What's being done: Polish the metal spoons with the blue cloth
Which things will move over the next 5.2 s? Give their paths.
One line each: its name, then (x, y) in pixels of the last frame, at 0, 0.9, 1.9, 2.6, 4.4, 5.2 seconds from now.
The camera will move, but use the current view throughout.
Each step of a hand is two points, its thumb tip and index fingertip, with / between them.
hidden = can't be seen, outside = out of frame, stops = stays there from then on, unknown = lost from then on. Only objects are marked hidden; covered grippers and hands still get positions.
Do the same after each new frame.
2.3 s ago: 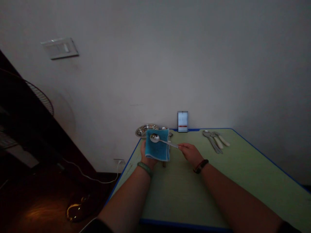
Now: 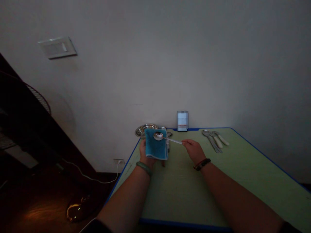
blue cloth: (156, 145) (157, 146) (163, 145) (158, 142) (169, 146) (165, 145)
long-handled metal spoon: (168, 139) (167, 141) (164, 140) (168, 152) (158, 128) (156, 131)
left hand: (150, 138)/(158, 134) (150, 137)/(158, 134) (158, 136)/(161, 137) (153, 136)/(152, 134) (168, 142)/(168, 137) (162, 139)/(161, 137)
right hand: (183, 142)/(180, 143) (183, 143)/(180, 144) (174, 149)/(174, 154) (171, 153)/(172, 161) (172, 156)/(168, 158) (171, 159)/(171, 163)

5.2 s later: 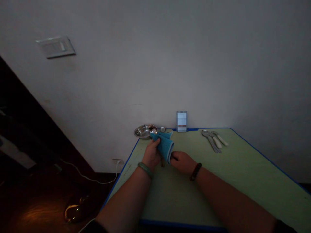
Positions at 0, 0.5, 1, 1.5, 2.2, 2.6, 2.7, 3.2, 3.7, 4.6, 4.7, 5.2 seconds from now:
blue cloth: (165, 145) (157, 140) (157, 140) (156, 142) (157, 143) (156, 141) (156, 141) (156, 142) (157, 142) (160, 143) (160, 143) (156, 142)
long-handled metal spoon: (155, 131) (170, 154) (172, 144) (165, 141) (172, 145) (172, 146) (172, 146) (170, 146) (171, 148) stops
left hand: (161, 139)/(161, 137) (153, 136)/(152, 132) (154, 138)/(151, 132) (151, 138)/(152, 134) (150, 138)/(152, 134) (152, 136)/(150, 133) (153, 136)/(150, 133) (150, 138)/(153, 134) (151, 137)/(150, 134) (154, 137)/(154, 135) (154, 137)/(154, 135) (152, 136)/(150, 134)
right hand: (170, 160)/(170, 163) (173, 158)/(176, 163) (179, 145)/(179, 151) (177, 146)/(175, 145) (175, 147)/(172, 147) (175, 148)/(172, 149) (174, 148)/(172, 150) (174, 148)/(172, 149) (173, 149)/(172, 151) (172, 152)/(168, 153) (171, 152)/(167, 154) (174, 149)/(172, 151)

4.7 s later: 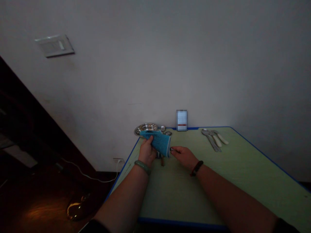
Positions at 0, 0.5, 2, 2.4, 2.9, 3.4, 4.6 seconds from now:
long-handled metal spoon: (172, 150) (171, 147) (172, 147) (172, 146) (174, 148) (171, 147) (162, 139)
left hand: (154, 136)/(153, 134) (151, 135)/(150, 133) (151, 134)/(151, 130) (154, 135)/(152, 132) (155, 135)/(154, 133) (148, 136)/(150, 130) (148, 139)/(150, 139)
right hand: (171, 151)/(167, 152) (174, 148)/(171, 150) (173, 148)/(169, 149) (174, 148)/(170, 148) (173, 149)/(167, 148) (173, 148)/(170, 150) (175, 146)/(174, 150)

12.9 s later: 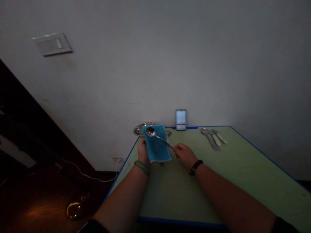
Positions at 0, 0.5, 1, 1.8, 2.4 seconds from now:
left hand: (149, 138)/(150, 139) (150, 133)/(160, 133) (142, 133)/(154, 129) (149, 135)/(158, 133) (146, 135)/(152, 131)

